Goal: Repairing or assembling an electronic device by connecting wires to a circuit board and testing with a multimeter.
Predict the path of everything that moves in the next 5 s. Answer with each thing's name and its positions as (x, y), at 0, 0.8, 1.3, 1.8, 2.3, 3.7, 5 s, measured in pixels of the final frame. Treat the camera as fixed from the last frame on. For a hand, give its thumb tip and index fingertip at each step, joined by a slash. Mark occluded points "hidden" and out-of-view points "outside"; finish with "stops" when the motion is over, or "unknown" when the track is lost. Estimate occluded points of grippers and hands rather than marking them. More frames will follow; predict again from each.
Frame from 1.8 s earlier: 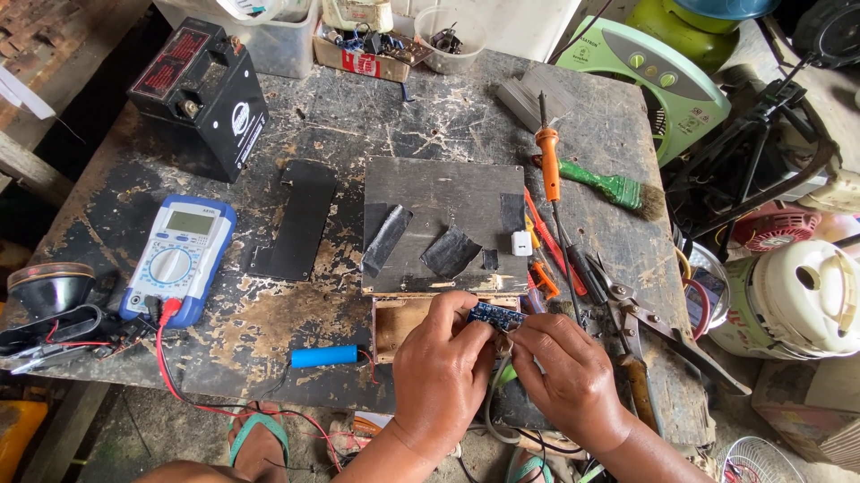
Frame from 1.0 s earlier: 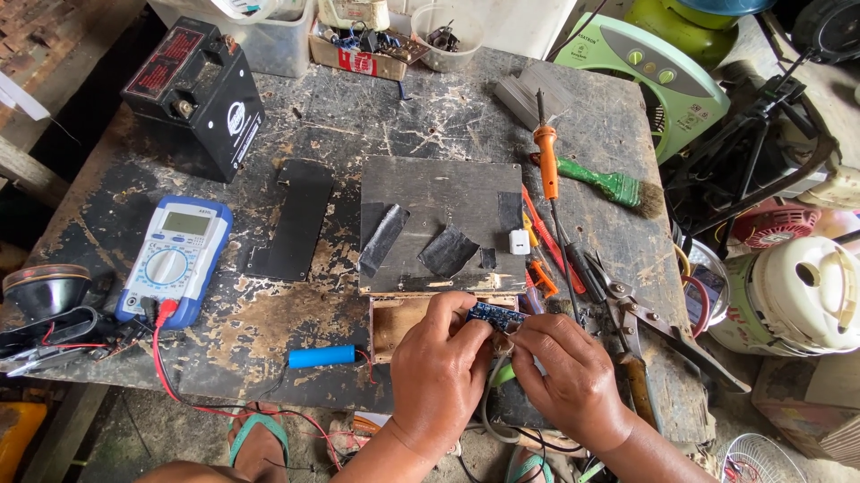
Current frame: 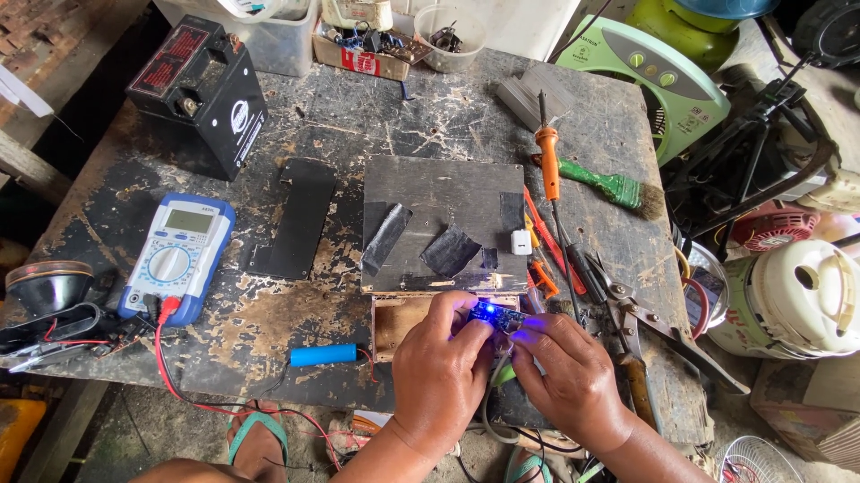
left hand: (484, 341)/(483, 337) (485, 340)/(482, 338) (488, 339)/(484, 338) (486, 338)/(484, 336) (487, 337)/(483, 338) (468, 343)/(470, 332) (290, 342)/(292, 328)
right hand: (517, 342)/(515, 336) (517, 342)/(515, 336) (517, 342)/(515, 336) (517, 343)/(514, 337) (524, 352)/(522, 340) (540, 384)/(538, 382) (602, 372)/(599, 360)

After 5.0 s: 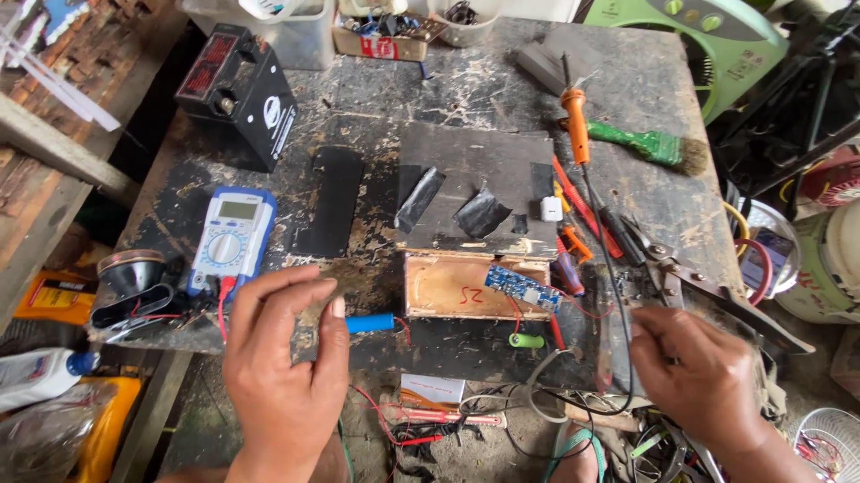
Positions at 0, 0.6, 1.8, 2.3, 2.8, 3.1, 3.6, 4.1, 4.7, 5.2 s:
long red wire: hidden hidden hidden hidden (415, 473) outside (466, 452) (508, 408) (494, 342) (500, 337)
left hand: (328, 300)/(329, 287) (278, 346)/(284, 335) outside (369, 436)/(375, 440) outside outside outside (459, 418)/(455, 422) (488, 448)/(483, 442) (471, 427)/(455, 438)
right hand: (641, 328)/(636, 316) (657, 342)/(653, 331) unknown

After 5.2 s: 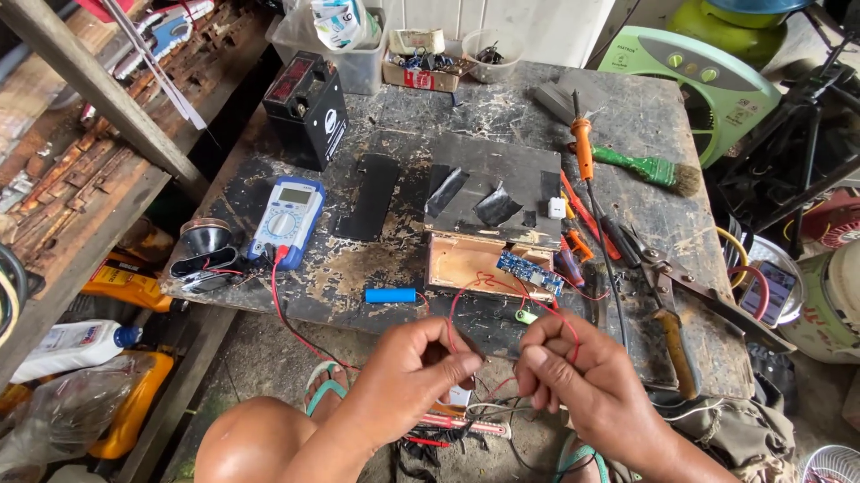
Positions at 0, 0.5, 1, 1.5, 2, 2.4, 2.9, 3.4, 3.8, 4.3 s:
long red wire: (508, 284) (538, 302) (541, 300) (553, 310) (572, 329) (547, 364) (485, 375) (492, 368) (477, 368) (455, 365)
left hand: (480, 360)/(467, 367) (501, 398)/(477, 390) (503, 382)/(482, 378) (502, 369)/(479, 366) (535, 377)/(504, 369) (532, 368)/(506, 364) (525, 379)/(508, 374) (531, 371)/(520, 371) (525, 368)/(514, 366) (519, 366)/(509, 376)
right hand: (531, 348)/(525, 359) (574, 331)/(569, 335) (573, 334)/(566, 326) (582, 336)/(580, 318) (584, 340)/(591, 330) (535, 355)/(534, 350) (533, 375)/(528, 371) (541, 362)/(536, 364) (551, 356)/(540, 358) (541, 356)/(540, 357)

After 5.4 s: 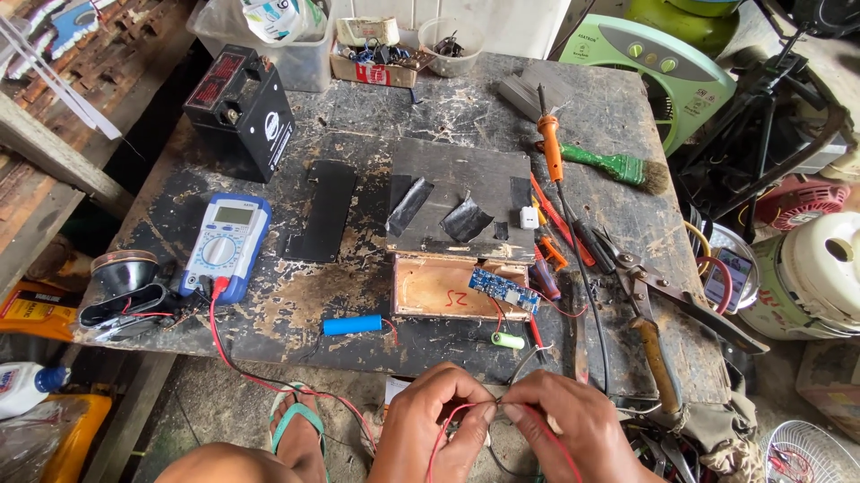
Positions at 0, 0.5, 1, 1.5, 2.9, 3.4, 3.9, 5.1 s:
long red wire: (443, 429) (413, 437) (569, 426) (552, 412) (535, 373) (536, 377) (531, 386) (532, 388)
left hand: (487, 407)/(483, 416) (488, 402)/(478, 422) (491, 398)/(489, 405) (483, 310)/(488, 315) (473, 322)/(474, 318) (472, 326)/(471, 317) (480, 314)/(476, 315) (480, 312)/(477, 320)
right hand: (508, 407)/(510, 407) (517, 411)/(506, 397) (511, 406)/(507, 398) (542, 304)/(540, 296) (510, 298)/(500, 294) (511, 298)/(503, 293) stops

